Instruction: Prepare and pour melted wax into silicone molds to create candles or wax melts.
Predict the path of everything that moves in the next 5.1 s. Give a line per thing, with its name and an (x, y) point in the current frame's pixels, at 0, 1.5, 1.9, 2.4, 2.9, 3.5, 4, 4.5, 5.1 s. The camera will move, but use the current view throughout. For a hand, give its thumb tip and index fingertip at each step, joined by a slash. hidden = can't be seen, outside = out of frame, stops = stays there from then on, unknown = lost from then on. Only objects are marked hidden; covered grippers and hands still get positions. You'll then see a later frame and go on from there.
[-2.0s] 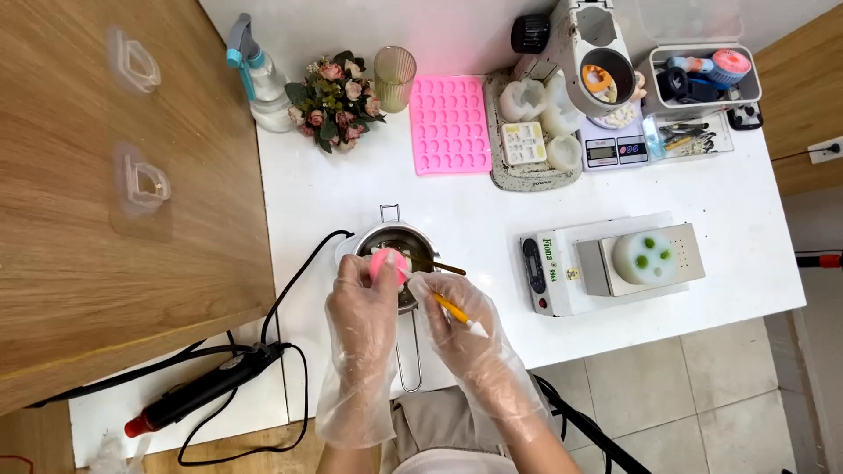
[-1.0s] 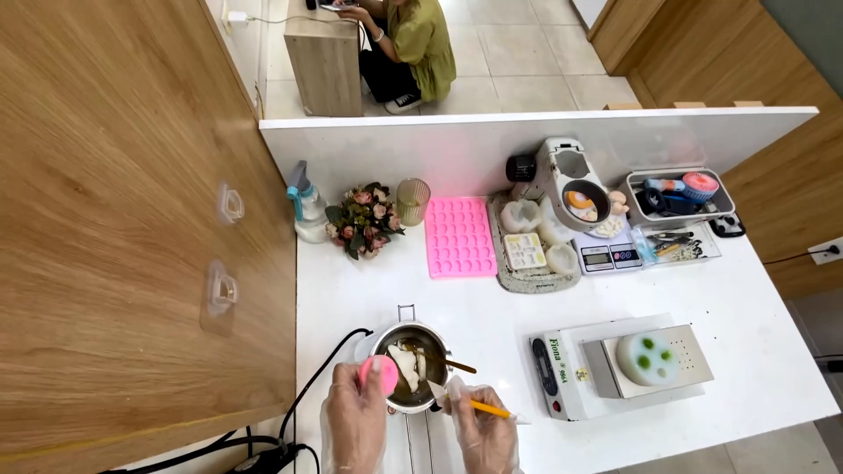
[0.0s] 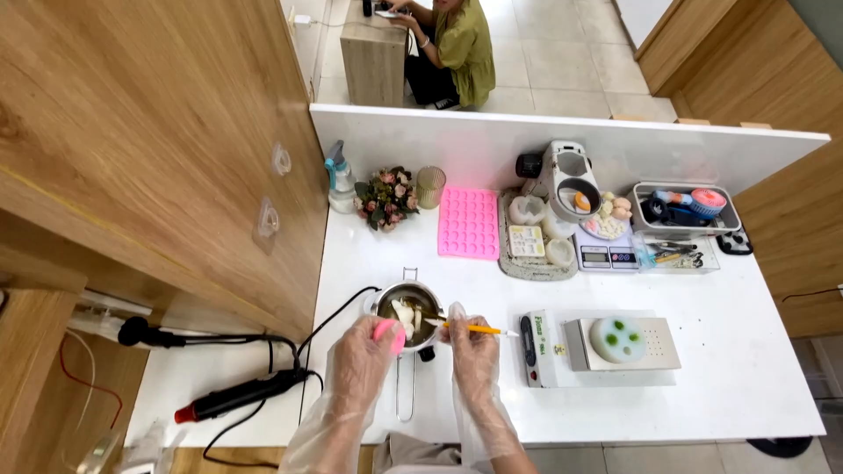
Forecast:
small round pink silicone mold: (389, 336) (430, 393) (429, 395) (427, 394) (425, 391) (425, 392) (425, 392) (423, 398) (398, 361)
orange-handled scraper tool: (477, 328) (483, 349) (480, 350) (468, 381) (458, 372) (450, 372) (461, 374) (510, 401) (503, 358)
left hand: (397, 326)/(389, 330) (426, 376)/(430, 387) (426, 378)/(428, 391) (425, 377)/(427, 390) (422, 377)/(422, 389) (423, 376)/(422, 388) (422, 376)/(422, 386) (421, 383)/(421, 396) (396, 348)/(395, 358)
right hand: (457, 317)/(453, 327) (460, 343)/(461, 351) (458, 345)/(460, 346) (460, 373)/(450, 360) (446, 363)/(437, 351) (447, 371)/(432, 350) (469, 389)/(446, 372) (499, 397)/(490, 379) (479, 357)/(466, 352)

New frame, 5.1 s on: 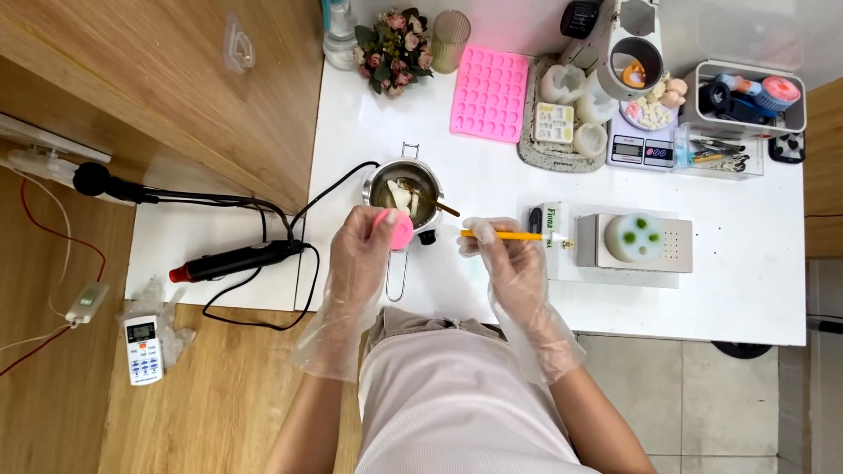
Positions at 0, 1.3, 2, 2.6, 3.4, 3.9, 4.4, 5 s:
small round pink silicone mold: (394, 229) (402, 200) (400, 197) (398, 198) (396, 203) (391, 205) stops
orange-handled scraper tool: (507, 236) (475, 210) (464, 215) (445, 241) (448, 242) (448, 237) (441, 241) (443, 248)
left hand: (393, 214)/(392, 226) (406, 194)/(401, 196) (402, 194)/(397, 199) (399, 198)/(393, 202) (394, 191)/(391, 210) (389, 193)/(387, 205) stops
right hand: (482, 231)/(468, 227) (454, 206)/(445, 207) (441, 211)/(434, 205) (431, 242)/(422, 227) (437, 238)/(425, 219) (441, 233)/(426, 216) (431, 239)/(417, 221) (428, 242)/(417, 227)

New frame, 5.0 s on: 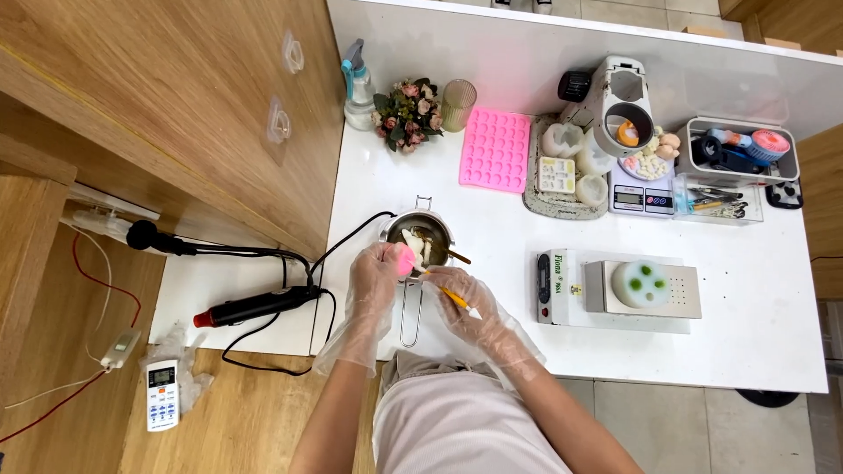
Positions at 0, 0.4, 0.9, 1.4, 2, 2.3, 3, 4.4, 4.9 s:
small round pink silicone mold: (400, 259) (400, 260) (401, 305) (437, 334) (438, 335) (438, 336) (436, 336) (657, 255) (677, 237)
orange-handled scraper tool: (453, 296) (454, 290) (493, 289) (474, 303) (471, 322) (466, 337) (518, 354) (733, 293) (751, 255)
left hand: (400, 246)/(405, 255) (399, 247)/(404, 256) (392, 290)/(397, 301) (433, 317)/(437, 330) (434, 319)/(437, 329) (434, 319)/(436, 329) (431, 319)/(435, 327) (637, 244)/(638, 251) (674, 237)/(663, 248)
right hand: (439, 291)/(428, 277) (441, 286)/(428, 273) (471, 281)/(469, 282) (451, 296)/(454, 300) (453, 312)/(452, 305) (456, 325)/(449, 313) (504, 347)/(501, 338) (692, 271)/(701, 272) (721, 242)/(726, 237)

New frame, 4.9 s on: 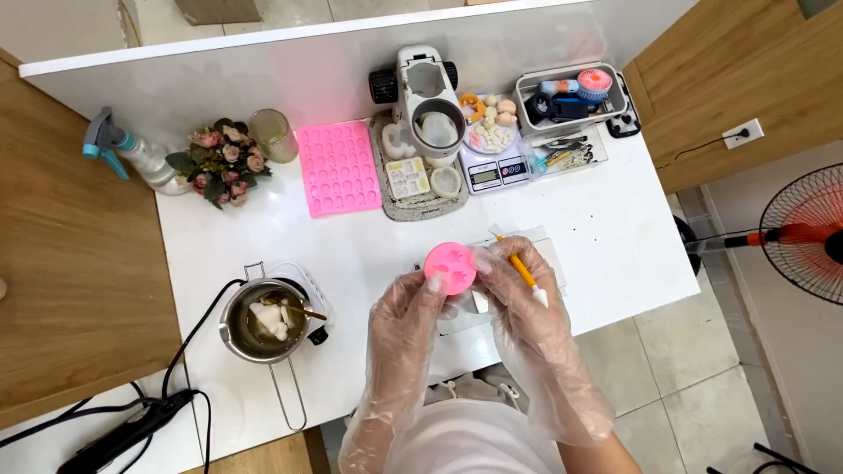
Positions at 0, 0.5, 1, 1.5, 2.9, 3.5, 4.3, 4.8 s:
small round pink silicone mold: (450, 267) (422, 275) (423, 315) (372, 337) (246, 350) (238, 353) (235, 347) (191, 351)
orange-handled scraper tool: (520, 269) (509, 237) (529, 252) (475, 276) (326, 331) (317, 329) (314, 323) (330, 316)
left hand: (438, 276)/(447, 277) (422, 287)/(420, 273) (429, 328)/(400, 299) (360, 349)/(356, 320) (224, 359)/(246, 337) (218, 362)/(239, 340) (215, 355)/(234, 337) (181, 352)/(194, 339)
right hand: (490, 263)/(499, 252) (531, 219)/(475, 225) (499, 263)/(485, 257) (437, 288)/(433, 285) (285, 344)/(296, 346) (293, 340)/(295, 341) (290, 334)/(288, 334) (300, 331)/(304, 332)

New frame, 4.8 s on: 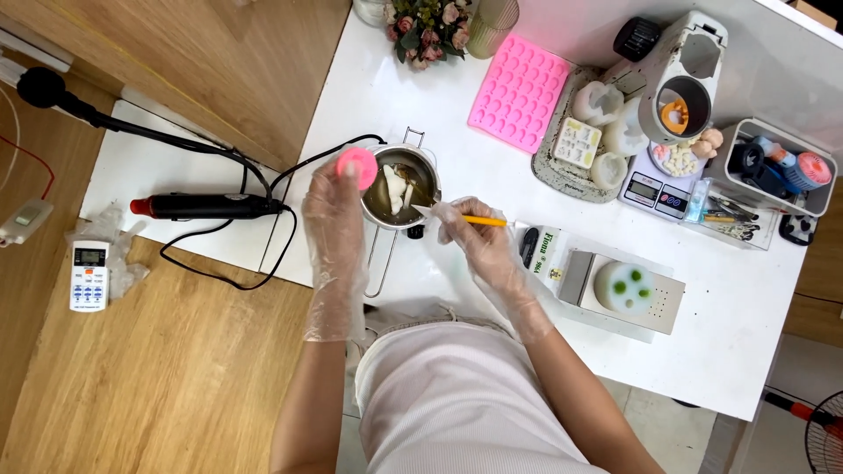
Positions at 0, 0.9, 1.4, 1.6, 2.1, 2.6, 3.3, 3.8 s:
small round pink silicone mold: (356, 167) (389, 275) (391, 271) (387, 270) (355, 266) (565, 194) (620, 164) (603, 145)
orange-handled scraper tool: (474, 219) (438, 278) (450, 244) (467, 258) (566, 301) (760, 342) (767, 321) (772, 320)
left hand: (356, 163)/(358, 160) (388, 262)/(396, 268) (390, 259)/(397, 263) (384, 257)/(393, 260) (358, 255)/(352, 249) (573, 188)/(552, 179) (624, 166)/(614, 160) (606, 149)/(596, 134)
right hand: (445, 214)/(438, 218) (428, 269)/(417, 245) (455, 227)/(430, 235) (475, 241)/(449, 248) (588, 280)/(541, 286) (780, 321)/(727, 315) (779, 300)/(739, 296) (786, 300)/(746, 296)

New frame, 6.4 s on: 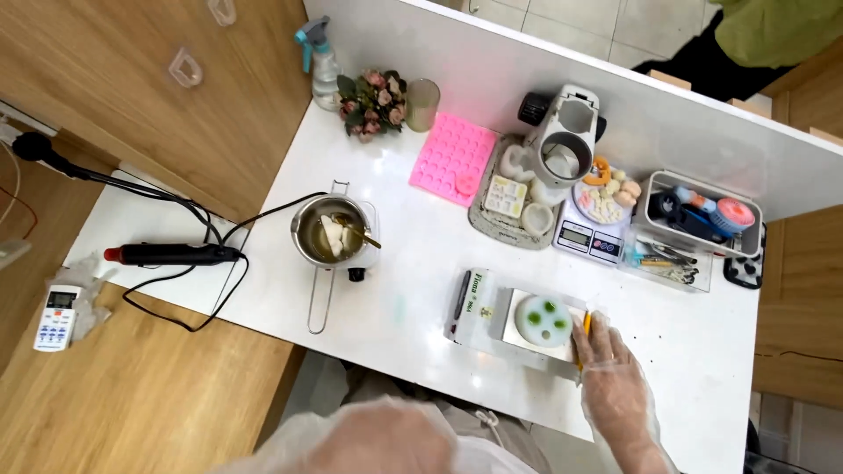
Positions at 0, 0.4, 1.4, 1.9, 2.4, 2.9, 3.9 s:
gold metal stirring spoon: (358, 233) (358, 233) (328, 216) (327, 237) (310, 233) (315, 239) (308, 221)
left hand: (421, 420)/(389, 453) (288, 340)/(286, 365) (338, 279)/(365, 293) (344, 278)/(371, 294) (333, 274)/(369, 288) (346, 275)/(377, 290) (325, 272)/(345, 291)
right hand: (595, 369)/(576, 318) (606, 367)/(592, 316) (343, 206)/(351, 220) (339, 242)/(343, 258) (324, 214)/(336, 237) (328, 219)/(340, 242) (317, 201)/(326, 208)

